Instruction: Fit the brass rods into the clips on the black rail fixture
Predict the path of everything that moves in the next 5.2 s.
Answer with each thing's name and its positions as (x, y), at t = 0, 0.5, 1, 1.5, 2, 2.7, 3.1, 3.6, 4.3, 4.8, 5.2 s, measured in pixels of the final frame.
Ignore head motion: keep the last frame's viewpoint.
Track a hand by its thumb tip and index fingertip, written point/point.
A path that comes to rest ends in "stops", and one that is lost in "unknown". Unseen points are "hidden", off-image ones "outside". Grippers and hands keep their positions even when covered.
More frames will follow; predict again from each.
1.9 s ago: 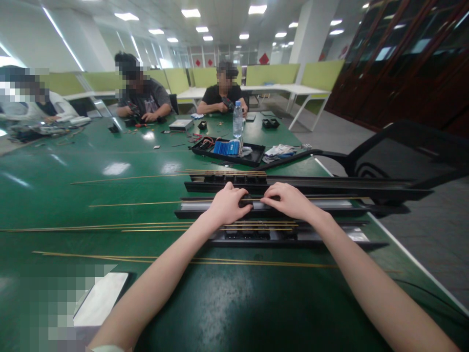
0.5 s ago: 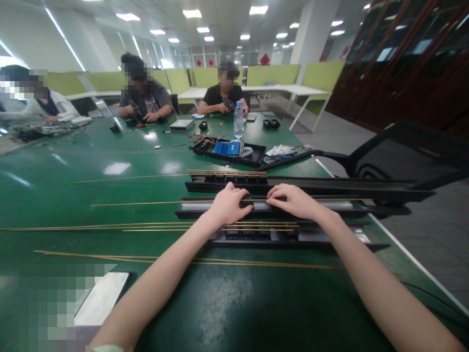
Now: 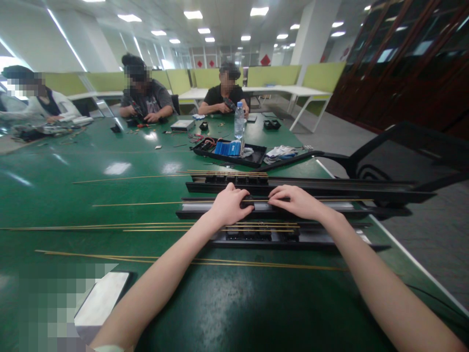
right hand: (271, 201)/(269, 206) (275, 201)/(271, 201) (253, 202)/(256, 204) (251, 201)/(256, 206) (251, 201)/(256, 206) (252, 201)/(257, 205) (254, 201)/(258, 205) (257, 201)/(261, 205) (259, 201)/(262, 205) (262, 201)/(264, 205) (263, 201)/(265, 205)

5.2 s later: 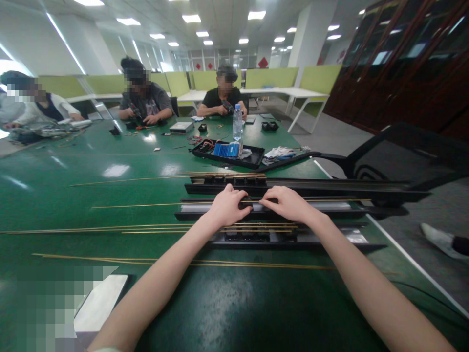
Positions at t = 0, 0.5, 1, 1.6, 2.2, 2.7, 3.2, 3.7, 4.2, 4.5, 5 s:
right hand: (261, 201)/(263, 205) (262, 201)/(265, 206) (263, 202)/(264, 206) (264, 202)/(265, 206) (265, 202)/(266, 206) (266, 202)/(268, 206) (267, 202)/(267, 206) (268, 204)/(267, 206) (254, 204)/(250, 201) stops

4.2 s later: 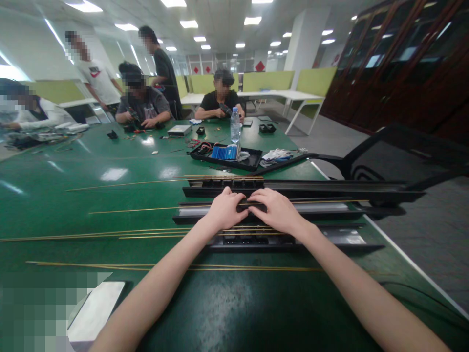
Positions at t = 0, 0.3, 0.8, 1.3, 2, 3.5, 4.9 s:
right hand: (252, 207)/(248, 204) (251, 207)/(248, 203) (251, 206)/(249, 203) (248, 203)/(252, 208) (249, 203)/(252, 208) (251, 203)/(255, 208) (255, 204)/(258, 208)

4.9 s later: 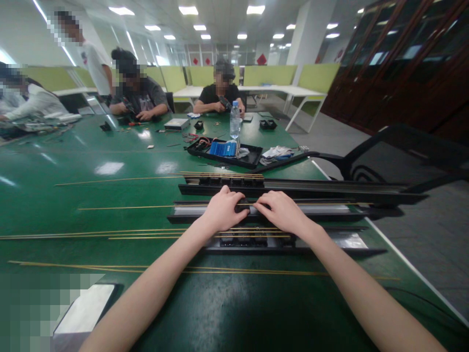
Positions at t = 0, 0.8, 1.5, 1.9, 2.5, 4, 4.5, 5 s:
right hand: (255, 205)/(257, 209) (257, 205)/(259, 209) (262, 205)/(262, 210) (263, 205)/(263, 211) (266, 205)/(265, 210) (247, 205)/(251, 209) (248, 204)/(253, 208) (251, 205)/(255, 209)

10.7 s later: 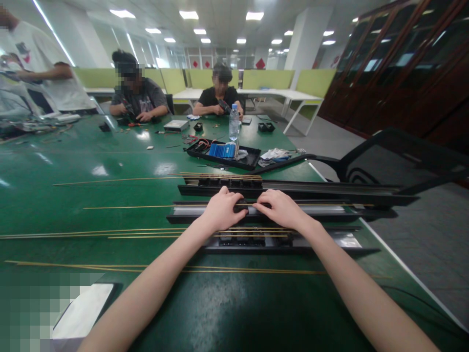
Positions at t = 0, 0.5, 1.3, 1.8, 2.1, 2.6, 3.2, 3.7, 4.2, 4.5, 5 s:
right hand: (254, 205)/(258, 210) (256, 205)/(259, 210) (262, 205)/(263, 210) (263, 206)/(263, 211) (256, 204)/(256, 207) (245, 205)/(248, 208) (246, 205)/(250, 208) (250, 205)/(252, 209) (252, 205)/(254, 210) (254, 205)/(256, 210) (257, 205)/(258, 210)

